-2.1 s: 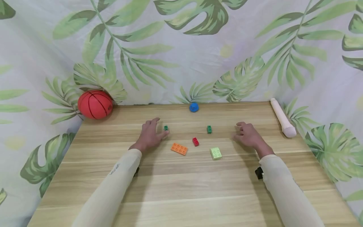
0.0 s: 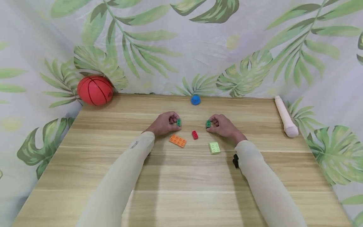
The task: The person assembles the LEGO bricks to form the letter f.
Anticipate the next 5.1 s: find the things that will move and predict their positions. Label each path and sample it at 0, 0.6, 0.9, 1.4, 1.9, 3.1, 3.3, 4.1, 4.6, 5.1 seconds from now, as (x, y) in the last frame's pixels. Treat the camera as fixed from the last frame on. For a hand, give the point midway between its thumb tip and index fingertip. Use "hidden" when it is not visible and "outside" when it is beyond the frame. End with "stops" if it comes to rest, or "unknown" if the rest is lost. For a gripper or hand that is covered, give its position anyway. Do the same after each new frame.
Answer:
small dark green brick: (209, 124) (208, 125) (208, 125) (197, 124) (182, 124) stops
right hand: (201, 126) (201, 127) (200, 126) (188, 127) (174, 125) (172, 125) (172, 125) (188, 126) (197, 134) (182, 133)

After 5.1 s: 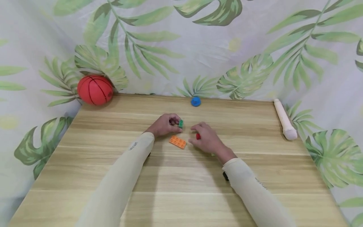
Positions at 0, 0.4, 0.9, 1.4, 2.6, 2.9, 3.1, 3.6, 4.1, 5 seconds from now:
flat orange brick: (178, 142) (179, 143) (195, 139) (190, 124) (185, 123) stops
small red brick: (199, 136) (199, 136) (199, 136) (199, 136) (199, 136) (199, 136) (199, 136) (199, 136) (199, 136) (215, 142)
right hand: (183, 134) (173, 143) (188, 140) (183, 124) (177, 123) (178, 124) (181, 124) (207, 127) (199, 137) (204, 142)

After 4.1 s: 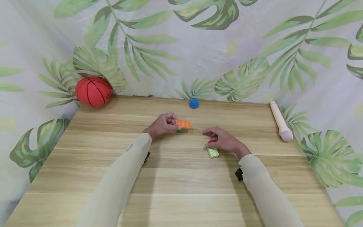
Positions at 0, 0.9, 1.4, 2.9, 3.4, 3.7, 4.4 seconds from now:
small red brick: (212, 142) (214, 143) (213, 142) (183, 122) stops
right hand: (197, 138) (203, 144) (204, 143) (174, 123) stops

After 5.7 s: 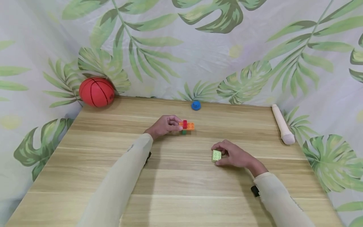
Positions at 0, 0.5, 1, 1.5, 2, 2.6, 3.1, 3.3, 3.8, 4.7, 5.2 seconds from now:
light green brick: (217, 156) (214, 152) (213, 154) (214, 155) (213, 154) (207, 145) (192, 121) (186, 122) (186, 122) (188, 121) (189, 122)
right hand: (207, 156) (205, 155) (206, 156) (207, 157) (206, 157) (200, 147) (185, 122) (177, 121) (176, 122) (179, 121) (180, 122)

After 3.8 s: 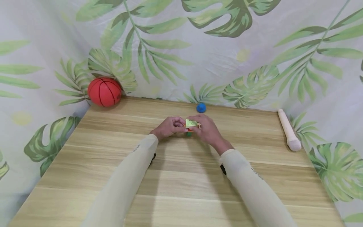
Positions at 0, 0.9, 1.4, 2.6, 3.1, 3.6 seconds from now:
small dark green brick: (188, 135) (189, 136) (189, 136) (189, 135) (190, 137) (194, 144)
right hand: (182, 123) (184, 123) (186, 123) (186, 123) (190, 129) (193, 135)

